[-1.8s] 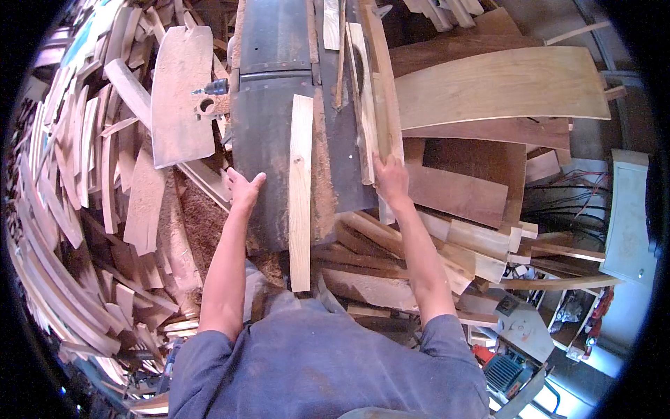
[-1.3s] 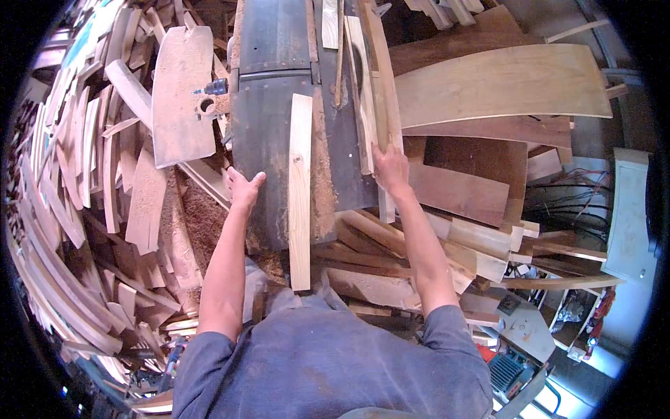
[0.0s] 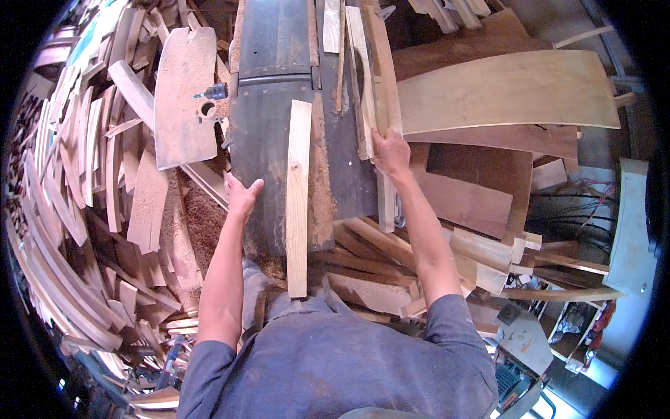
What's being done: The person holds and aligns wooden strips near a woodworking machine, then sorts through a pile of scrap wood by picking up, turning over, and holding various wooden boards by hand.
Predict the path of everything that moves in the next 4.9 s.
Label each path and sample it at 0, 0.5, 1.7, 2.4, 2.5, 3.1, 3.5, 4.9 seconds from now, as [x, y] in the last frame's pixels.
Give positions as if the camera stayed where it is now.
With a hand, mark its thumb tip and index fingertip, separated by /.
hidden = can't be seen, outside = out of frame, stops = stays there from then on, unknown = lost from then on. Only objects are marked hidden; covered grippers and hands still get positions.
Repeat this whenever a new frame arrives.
narrow pale wooden strip: [364, 79] [364, 71] [363, 53] [362, 43] [362, 42] [356, 2] stops
right hand: [378, 154]/[376, 130] [378, 145]/[375, 121] [374, 124]/[371, 98] [373, 108]/[370, 85] [373, 105]/[370, 83] [374, 48]/[373, 40] [360, 31]/[373, 32] [354, 25]/[370, 29]

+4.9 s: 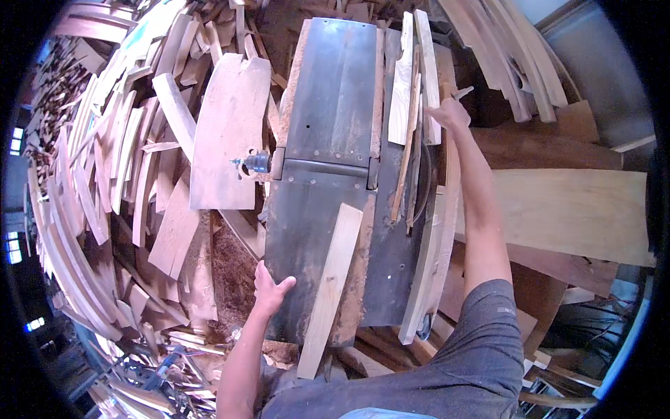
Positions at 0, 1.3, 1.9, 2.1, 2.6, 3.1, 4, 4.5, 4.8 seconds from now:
narrow pale wooden strip: [430, 73] outside outside outside outside hidden hidden hidden hidden
pale pine plank with a knot: [332, 291] [332, 291] [332, 291] [332, 291] [332, 291] [332, 291] [318, 338] [305, 347] [295, 322]
left hand: [293, 280]/[261, 259] [294, 272]/[283, 267] [292, 296]/[275, 275] [280, 313]/[268, 292] [279, 323]/[270, 299] [263, 358]/[256, 349] [223, 358]/[221, 346] [282, 365]/[295, 361] [289, 356]/[296, 350]
right hand: [426, 109]/[443, 115] outside outside outside outside outside/[341, 418] [293, 409]/[308, 403] outside/[278, 416] [348, 396]/[358, 388]

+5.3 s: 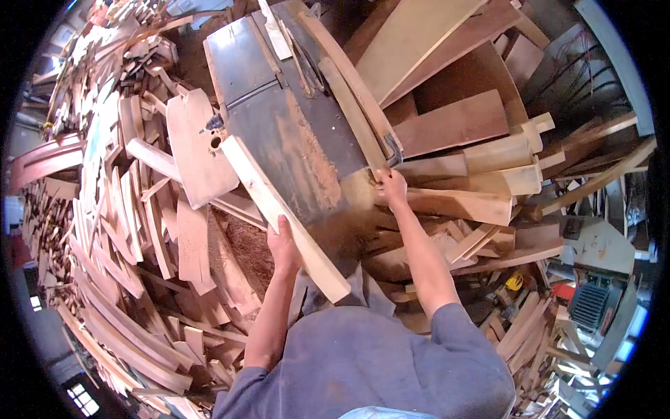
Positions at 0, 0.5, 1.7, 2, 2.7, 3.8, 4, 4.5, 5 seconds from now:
pale pine plank with a knot: [281, 218] [347, 183] [364, 169] [361, 182] [324, 197] [365, 165] [365, 165] [361, 156] [358, 151]
left hand: [279, 216]/[285, 214] [351, 184]/[350, 186] [355, 158]/[355, 151] [363, 159]/[350, 159] [330, 180]/[323, 176] [356, 154]/[355, 146] [357, 152]/[354, 146] [349, 141]/[348, 134] [346, 136]/[343, 127]
right hand: [378, 170]/[380, 175] [397, 222]/[390, 226] [408, 240]/[397, 242] [401, 257]/[411, 251] [390, 172]/[379, 176] [406, 238]/[399, 243] [409, 239]/[404, 251] [405, 227]/[400, 242] [402, 222]/[397, 238]

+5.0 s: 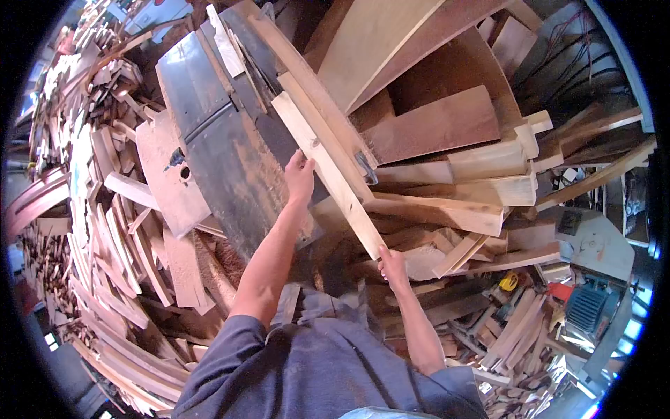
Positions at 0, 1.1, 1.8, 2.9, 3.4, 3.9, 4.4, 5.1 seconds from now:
pale pine plank with a knot: [329, 171] [316, 156] [313, 149] [312, 143] [308, 136] [307, 132] [304, 127] [295, 119]
left hand: [311, 161]/[308, 149] [298, 143]/[296, 133] [295, 133]/[295, 124] [291, 126]/[290, 118] [300, 143]/[301, 133] [297, 138]/[298, 129] [294, 132]/[293, 124] [288, 124]/[289, 117]
right hand: [382, 246]/[379, 262] [371, 228]/[367, 244] [366, 221]/[364, 239] [354, 224]/[353, 234] [349, 216]/[347, 228] [346, 208]/[343, 220] [341, 203]/[341, 214] [335, 193]/[334, 206]

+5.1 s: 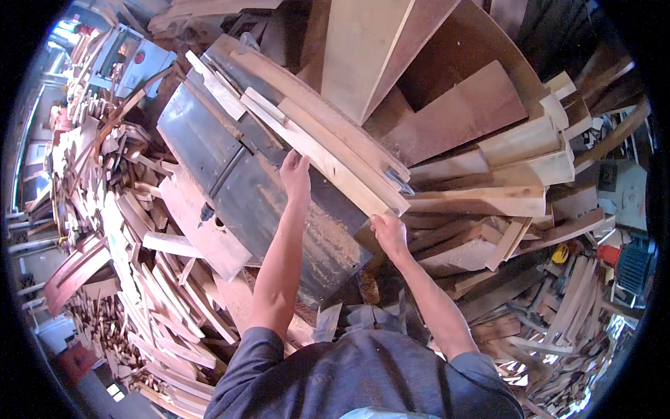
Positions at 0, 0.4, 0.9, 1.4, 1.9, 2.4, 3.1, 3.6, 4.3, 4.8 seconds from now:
pale pine plank with a knot: [312, 151] [306, 145] [303, 140] [295, 134] [290, 130] [283, 126] [276, 118] [271, 114] stops
left hand: [306, 157]/[305, 149] [300, 152]/[297, 142] [319, 170]/[317, 162] [346, 196]/[340, 186] [337, 189]/[329, 176] [330, 181]/[324, 170] [321, 173]/[315, 162] [314, 167]/[309, 156] [312, 165]/[304, 151] [311, 164]/[304, 151]
right hand: [373, 216]/[375, 228] [368, 211]/[370, 224] [362, 205]/[365, 217] [356, 197]/[357, 209] [349, 191]/[348, 198] [342, 185]/[342, 193] [333, 176]/[335, 185] [325, 169]/[327, 181] [332, 162]/[336, 162] [334, 159]/[336, 156]

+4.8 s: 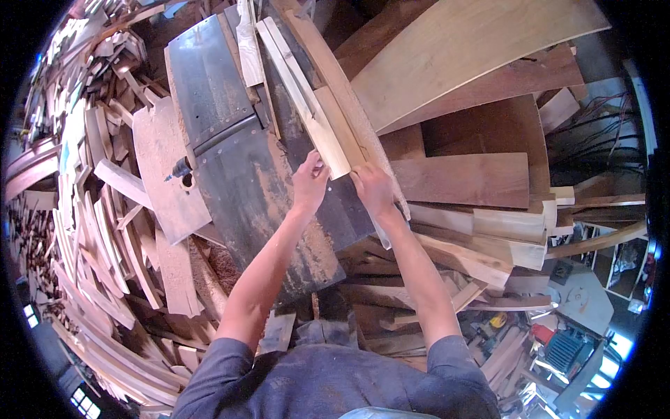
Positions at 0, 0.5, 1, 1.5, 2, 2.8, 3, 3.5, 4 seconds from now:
pale pine plank with a knot: [305, 95] [302, 91] [296, 82] [292, 74] [287, 66] [281, 55] [268, 33] [259, 15] [264, 18]
left hand: [326, 167]/[324, 152] [334, 178]/[328, 165] [328, 164]/[321, 147] [321, 152]/[315, 136] [317, 144]/[310, 126] [307, 126]/[300, 115] [282, 96]/[280, 90] [262, 22]/[252, 25] [279, 20]/[259, 13]
right hand: [353, 174]/[356, 171] [352, 170]/[353, 168] [346, 159]/[348, 156] [341, 148]/[343, 146] [336, 137]/[337, 135] [327, 117]/[328, 115] [314, 82]/[315, 80] [458, 202]/[460, 207] [373, 342]/[373, 346]

